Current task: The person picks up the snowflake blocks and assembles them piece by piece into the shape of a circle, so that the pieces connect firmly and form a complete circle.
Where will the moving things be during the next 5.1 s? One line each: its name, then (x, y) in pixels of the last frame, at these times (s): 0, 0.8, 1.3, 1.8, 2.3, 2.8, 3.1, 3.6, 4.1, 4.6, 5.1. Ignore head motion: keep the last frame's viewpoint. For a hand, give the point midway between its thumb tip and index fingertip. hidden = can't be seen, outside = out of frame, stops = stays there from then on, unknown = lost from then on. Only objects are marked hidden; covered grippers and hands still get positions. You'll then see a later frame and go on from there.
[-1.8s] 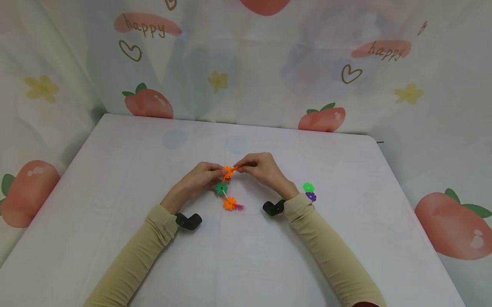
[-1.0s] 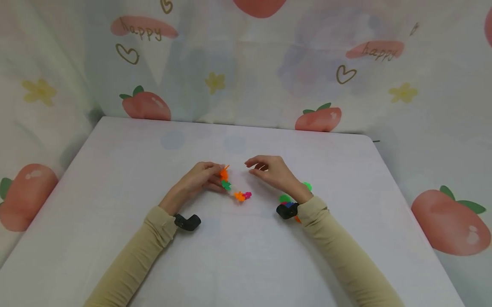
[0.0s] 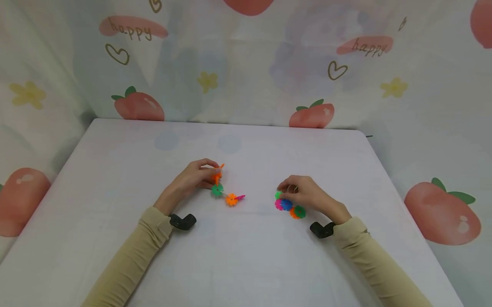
light green snowflake block: (279, 195) (272, 189) (249, 171) (232, 165) (226, 165) (226, 166) (222, 161) (217, 161) stops
right hand: (289, 192) (279, 186) (257, 168) (241, 162) (233, 161) (232, 162) (233, 157) (258, 161) (288, 172) (308, 180) (305, 181)

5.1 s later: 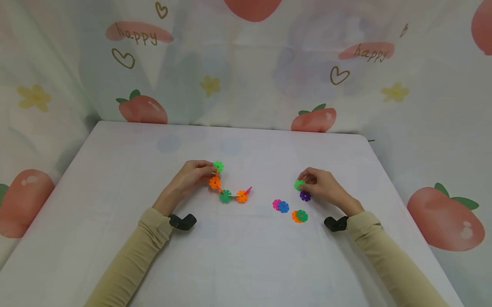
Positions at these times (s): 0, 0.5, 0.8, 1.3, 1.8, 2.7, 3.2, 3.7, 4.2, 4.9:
light green snowflake block: (300, 184) (277, 178) (264, 172) (244, 166) (229, 164) (227, 166) (225, 166) (218, 163) stops
right hand: (307, 184) (286, 175) (272, 170) (254, 166) (239, 165) (238, 167) (235, 168) (255, 169) (283, 185) (313, 195)

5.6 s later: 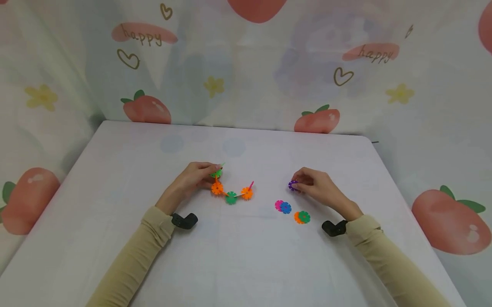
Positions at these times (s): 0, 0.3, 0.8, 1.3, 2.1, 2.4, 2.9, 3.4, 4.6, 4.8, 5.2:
multicolored snowflake block chain: (225, 193) (225, 193) (224, 193) (224, 192) (225, 190) (222, 189) (226, 184) (228, 182) (221, 184) stops
purple snowflake block: (293, 185) (281, 178) (253, 167) (234, 160) (228, 158) (226, 158) (225, 154) (223, 154) stops
pink snowflake block: (279, 205) (279, 205) (279, 205) (279, 205) (279, 205) (279, 205) (279, 205) (279, 205) (278, 193) (272, 179) (251, 163)
left hand: (230, 169) (230, 169) (230, 169) (231, 168) (231, 165) (229, 164) (230, 162) (231, 159) (227, 156) stops
right hand: (302, 184) (288, 175) (262, 166) (244, 159) (238, 156) (236, 157) (245, 153) (268, 163) (286, 191) (279, 179) (261, 163)

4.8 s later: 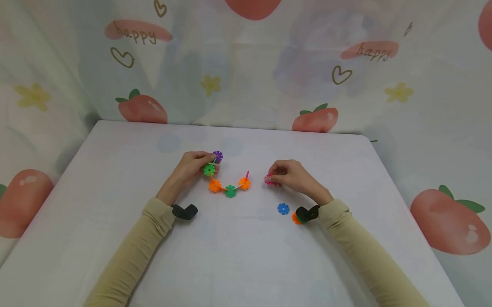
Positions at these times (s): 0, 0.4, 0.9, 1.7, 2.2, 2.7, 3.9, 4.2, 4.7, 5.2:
pink snowflake block: (269, 179) (249, 163) (231, 156) (226, 157) (218, 152) (218, 156) stops
blue snowflake block: (283, 208) (283, 208) (283, 208) (283, 208) (283, 208) (283, 208) (274, 191) (261, 174) (245, 160) (233, 155)
right hand: (276, 179) (258, 163) (242, 157) (235, 158) (248, 156) (274, 179) (283, 189) (271, 172) (255, 157) (241, 151)

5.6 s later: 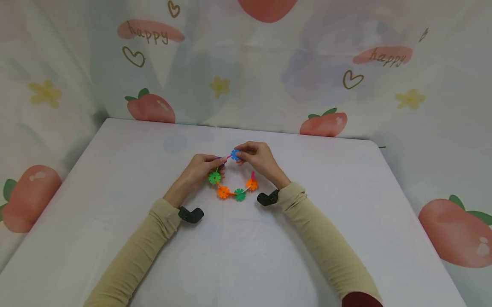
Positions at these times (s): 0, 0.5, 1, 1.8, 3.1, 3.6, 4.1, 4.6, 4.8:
light green snowflake block: (214, 178) (217, 181) (217, 180) (216, 184) (216, 185) (215, 186) (216, 188) stops
light green snowflake block: (218, 171) (219, 173) (218, 171) (216, 176) (215, 177) (214, 179) (214, 180) stops
purple snowflake block: (221, 165) (222, 169) (220, 166) (214, 168) (213, 170) (212, 171) (214, 172) stops
pink snowflake block: (228, 159) (226, 160) (223, 158) (220, 162) (219, 163) (219, 163) (220, 165) stops
blue snowflake block: (235, 155) (233, 156) (229, 153) (225, 157) stops
dark green snowflake block: (309, 224) (309, 224) (309, 224) (309, 224) (311, 219) (293, 194) (266, 169) (243, 159) (237, 160)
right hand: (244, 153) (242, 154) (250, 151) (290, 187) (318, 221) (300, 196) (276, 170) (253, 161) (248, 161)

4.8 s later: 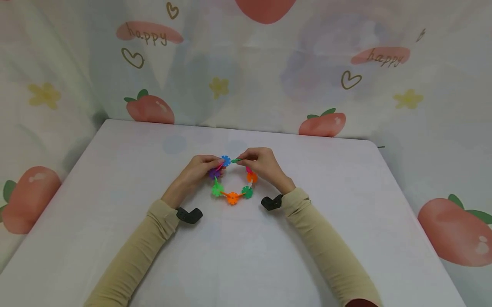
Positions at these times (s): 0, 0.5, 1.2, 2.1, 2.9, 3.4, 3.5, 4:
purple snowflake block: (215, 174) (216, 174) (214, 180) (212, 182) stops
pink snowflake block: (221, 167) (221, 168) (217, 173) stops
blue snowflake block: (225, 160) (226, 162) (222, 168) (219, 168) stops
dark green snowflake block: (236, 160) (234, 161) (229, 163) (226, 163) stops
orange snowflake block: (305, 221) (305, 221) (305, 221) (305, 221) (306, 217) (297, 203) (294, 198) (269, 176)
right hand: (247, 162) (243, 162) (247, 161) (302, 193) (313, 216) (304, 200) (300, 194) (276, 173)

